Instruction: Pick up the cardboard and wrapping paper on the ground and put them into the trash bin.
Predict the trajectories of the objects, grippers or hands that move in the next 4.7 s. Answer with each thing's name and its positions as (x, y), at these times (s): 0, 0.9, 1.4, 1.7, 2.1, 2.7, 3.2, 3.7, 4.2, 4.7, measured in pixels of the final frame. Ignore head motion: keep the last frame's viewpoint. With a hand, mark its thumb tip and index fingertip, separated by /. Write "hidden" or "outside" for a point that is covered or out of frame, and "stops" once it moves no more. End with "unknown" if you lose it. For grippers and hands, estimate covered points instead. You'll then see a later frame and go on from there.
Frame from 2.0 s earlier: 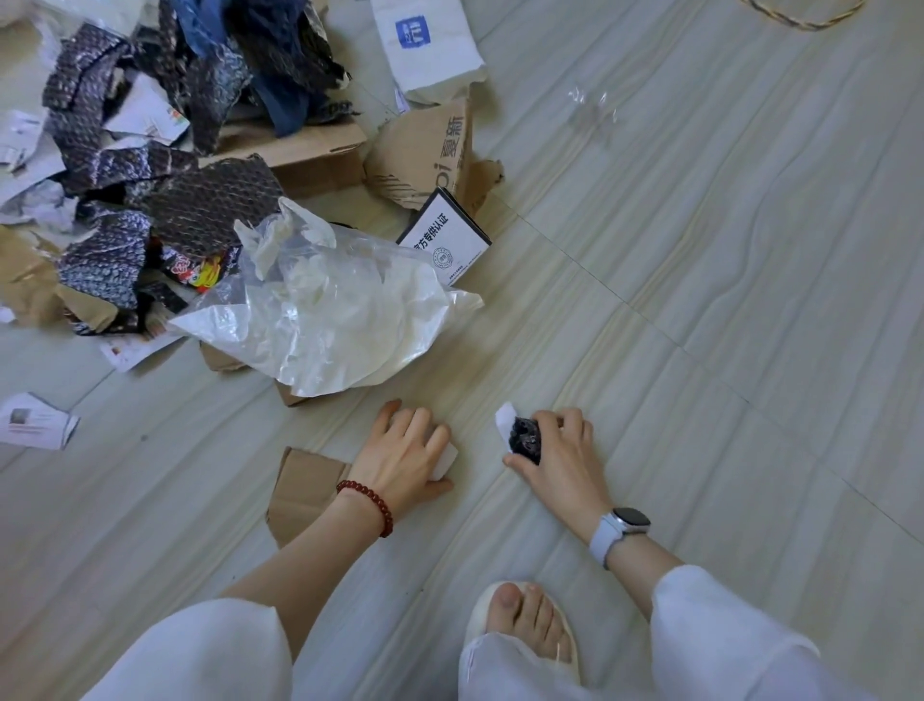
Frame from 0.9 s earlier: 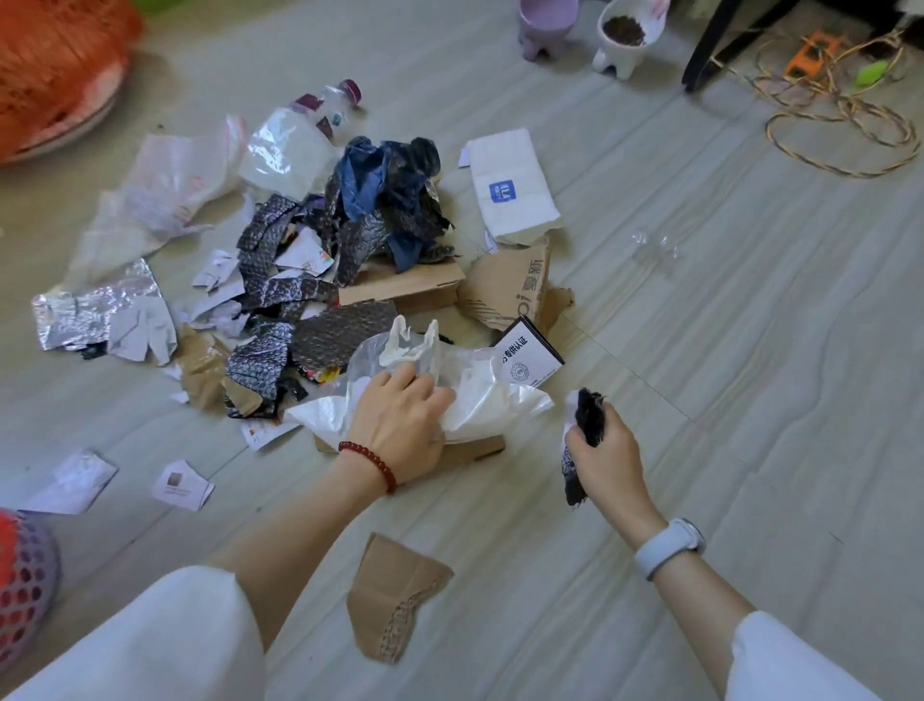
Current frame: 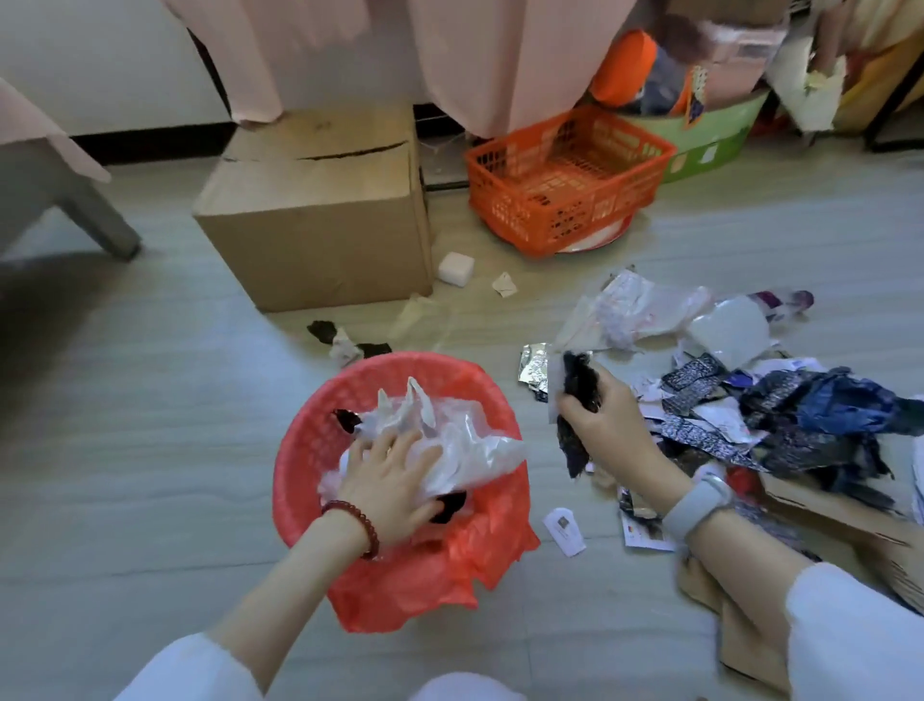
clear whitish plastic bag: (440, 441) (436, 536) (419, 531) (434, 542) (438, 507) stops
black wrap scrap with white paper: (573, 402) (393, 482) (404, 460) (418, 463) (414, 443) hidden hidden hidden hidden hidden
white card with black border: outside outside outside outside outside outside (887, 692) outside outside outside
dark bubble wrap with snack wrapper: outside outside outside outside outside outside (829, 571) (828, 563) (797, 556) (693, 530)
flat brown cardboard sheet: (812, 673) (812, 673) (812, 673) (812, 673) (812, 673) (812, 673) (812, 673) (812, 673) (834, 666) (850, 655)
folded torn corrugated cardboard: hidden hidden hidden hidden hidden hidden hidden hidden (799, 599) (732, 597)
left hand: (440, 504)/(432, 456) (300, 471)/(294, 412) (323, 465)/(311, 404) (315, 464)/(310, 401) (361, 406)/(351, 383) (830, 560)/(829, 522) (816, 638)/(799, 586) (767, 593)/(793, 593) (796, 593)/(766, 599) (692, 575)/(698, 529)
right hand: (557, 395)/(562, 401) (415, 533)/(379, 473) (398, 535)/(384, 495) (398, 540)/(377, 501) (434, 424)/(422, 418) outside outside/(893, 677) outside/(914, 689) outside outside

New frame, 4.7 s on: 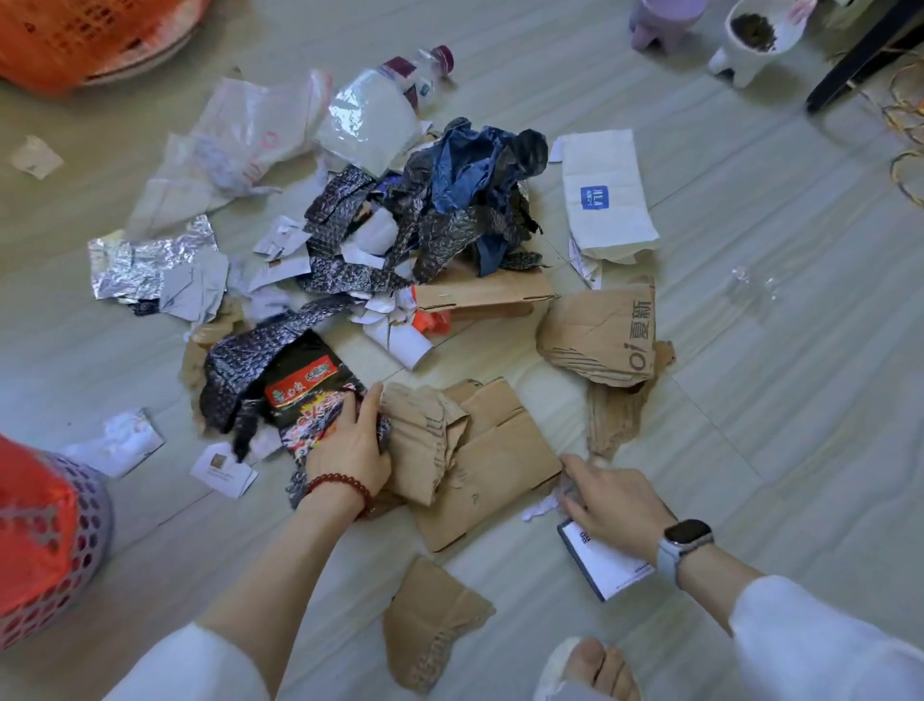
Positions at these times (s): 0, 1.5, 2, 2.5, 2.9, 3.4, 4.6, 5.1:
white card with black border: (606, 554) (341, 292) outside outside outside stops
dark bubble wrap with snack wrapper: (315, 405) (100, 209) outside outside outside outside stops
dark bubble wrap strip with paper scraps: (245, 361) (245, 361) (245, 361) (245, 361) (245, 361) (260, 402) (285, 362) (285, 372)
folded torn corrugated cardboard: (419, 438) (364, 454) stops
left hand: (380, 437)/(377, 382) outside outside outside outside (162, 340)/(157, 305) (195, 349)/(219, 321) (193, 384)/(203, 360)
right hand: (561, 484)/(558, 456) (300, 158)/(289, 178) outside outside outside (250, 324)/(231, 317) (373, 319)/(344, 295) (388, 316)/(353, 285)

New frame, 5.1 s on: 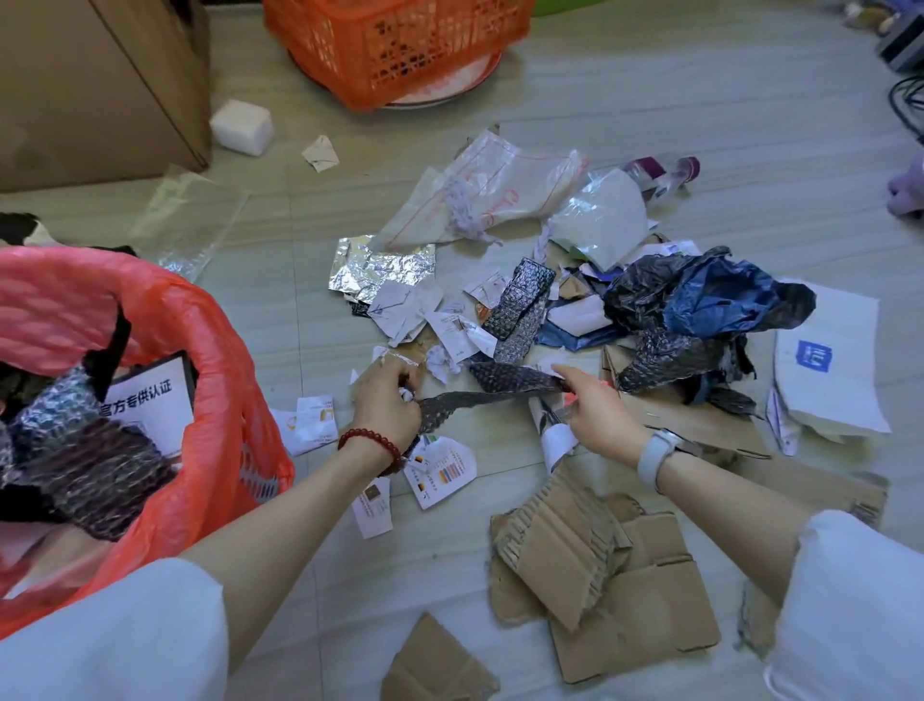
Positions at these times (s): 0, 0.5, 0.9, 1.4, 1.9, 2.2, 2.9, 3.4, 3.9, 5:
dark bubble wrap strip with paper scraps: (440, 405) (437, 482) (441, 535) (443, 532) (444, 501) (455, 496) (412, 529) (411, 542) (416, 547) (416, 570)
dark bubble wrap with QR label: (520, 306) (500, 350) (486, 362) (482, 356) (495, 393) (576, 376) (526, 453) (522, 461) (515, 481) (476, 496)
crumpled white printed paper strip: hidden hidden hidden hidden hidden (531, 355) (505, 370) stops
left hand: (397, 406)/(415, 389) (432, 475)/(414, 459) (419, 487)/(468, 445) (416, 509)/(415, 486) (443, 442)/(419, 436) (441, 432)/(423, 436) (394, 495)/(369, 439) (398, 510)/(353, 476) (392, 514)/(361, 492) (367, 564)/(369, 538)
right hand: (579, 407)/(552, 361) (535, 444)/(516, 414) (478, 418)/(510, 385) (462, 404)/(462, 350) (502, 375)/(503, 367) (585, 359)/(589, 346) (508, 478)/(497, 410) (521, 488)/(509, 446) (533, 501)/(516, 482) (481, 507)/(491, 473)

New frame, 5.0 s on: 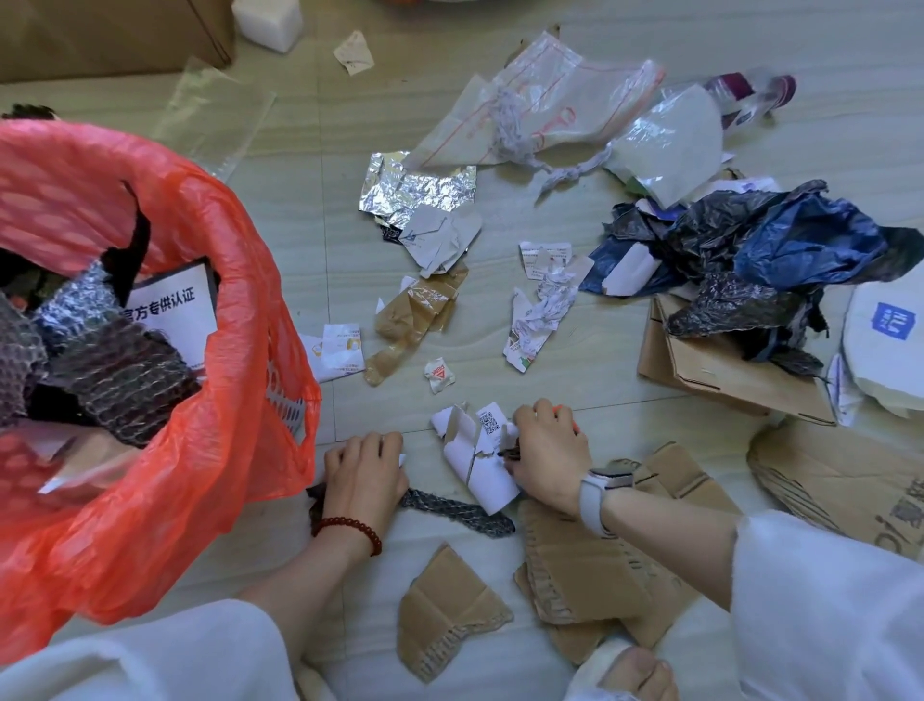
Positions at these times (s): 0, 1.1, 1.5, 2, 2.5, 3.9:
dark bubble wrap strip with paper scraps: (433, 503) outside (1, 350) hidden hidden hidden
dark bubble wrap with QR label: (505, 438) (479, 68) (23, 164) (52, 408) (82, 375) (82, 375)
rolled white paper: (475, 458) (475, 458) (475, 458) (475, 458) (475, 458) (483, 481)
crumpled white printed paper strip: (543, 311) (543, 311) hidden hidden hidden (501, 360)
left hand: (389, 493)/(392, 469) outside outside/(31, 263) outside outside (472, 465)/(455, 435)
right hand: (506, 449)/(519, 416) outside outside (95, 467)/outside (2, 411)/outside (536, 331)/(512, 317)

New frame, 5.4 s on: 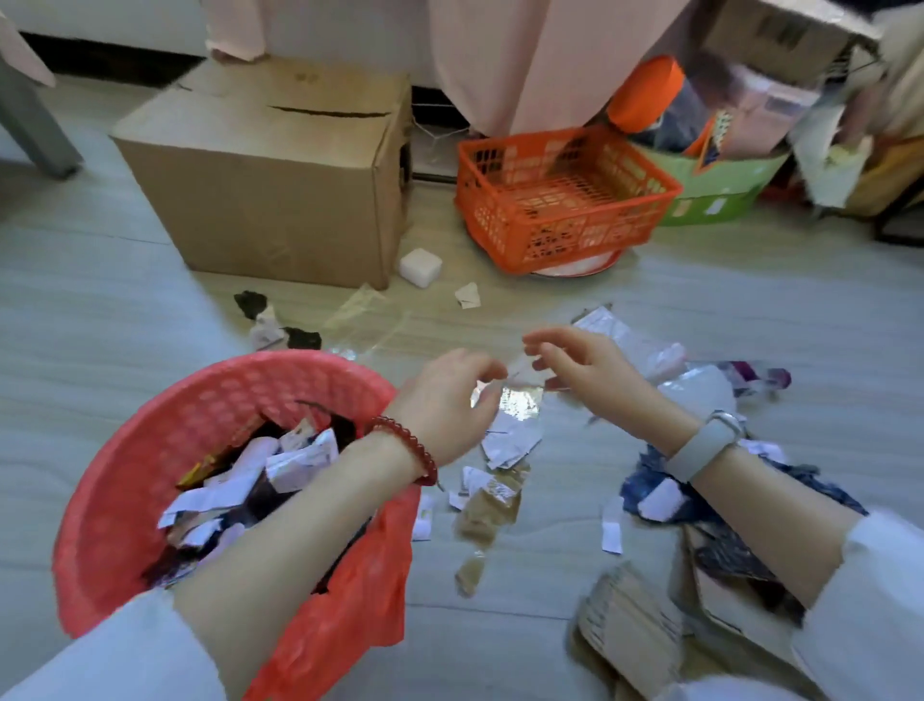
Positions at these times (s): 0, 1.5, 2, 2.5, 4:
crumpled blue and black plastic bags: (751, 499) (667, 449) (619, 446) (677, 445) (587, 354)
silver foil pouch: hidden hidden (748, 533) (748, 533) (642, 411)
left hand: (495, 375)/(506, 364) (670, 456)/(664, 417) (616, 405)/(615, 396) (651, 422)/(607, 405) (549, 351)/(563, 325)
right hand: (537, 347)/(516, 341) (735, 455)/(731, 434) (674, 420)/(615, 414) (704, 434)/(669, 421) (621, 417)/(628, 419)

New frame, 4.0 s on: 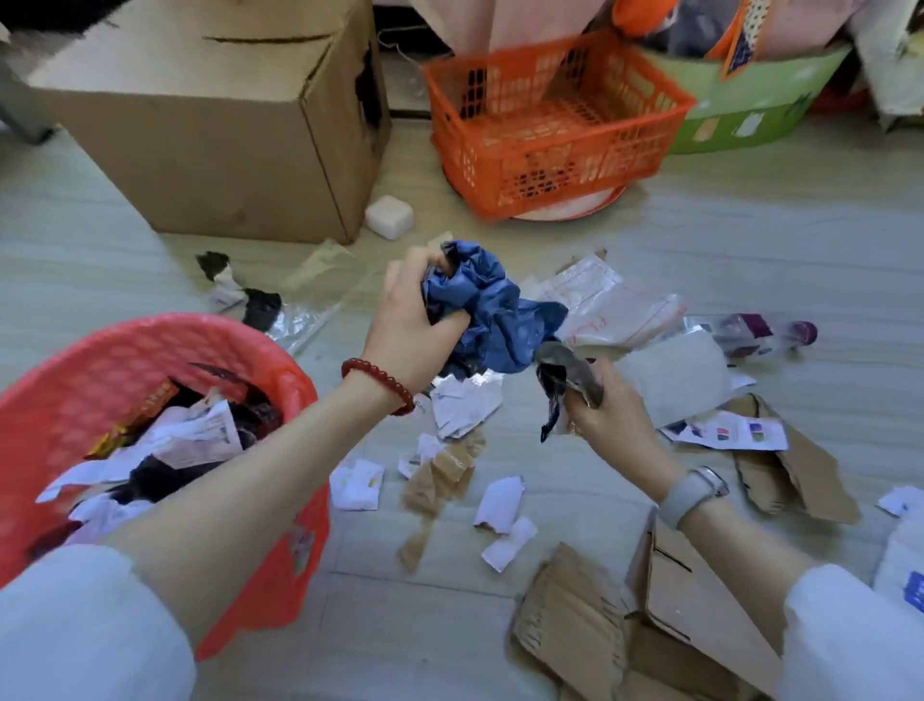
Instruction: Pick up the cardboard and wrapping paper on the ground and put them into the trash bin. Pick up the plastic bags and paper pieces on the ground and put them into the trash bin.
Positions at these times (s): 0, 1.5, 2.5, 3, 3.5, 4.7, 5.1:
crumpled blue and black plastic bags: (488, 311) (56, 542) (164, 518) stops
silver foil pouch: (566, 379) (91, 448) (185, 430) stops
brown tape with paper scraps: (437, 480) (437, 480) (437, 480) (445, 468) (453, 456) (442, 502) (450, 512)
left hand: (456, 308)/(457, 275) outside (70, 323)/(87, 291) (448, 467)/(460, 436) (432, 530)/(469, 460) (468, 544)/(452, 483) (440, 572)/(455, 516)
right hand: (566, 384)/(571, 386) (82, 572)/(21, 510) (163, 371)/(150, 371) (512, 475)/(497, 454) (557, 545)/(540, 531) (528, 513)/(522, 508) (467, 421)/(433, 395)

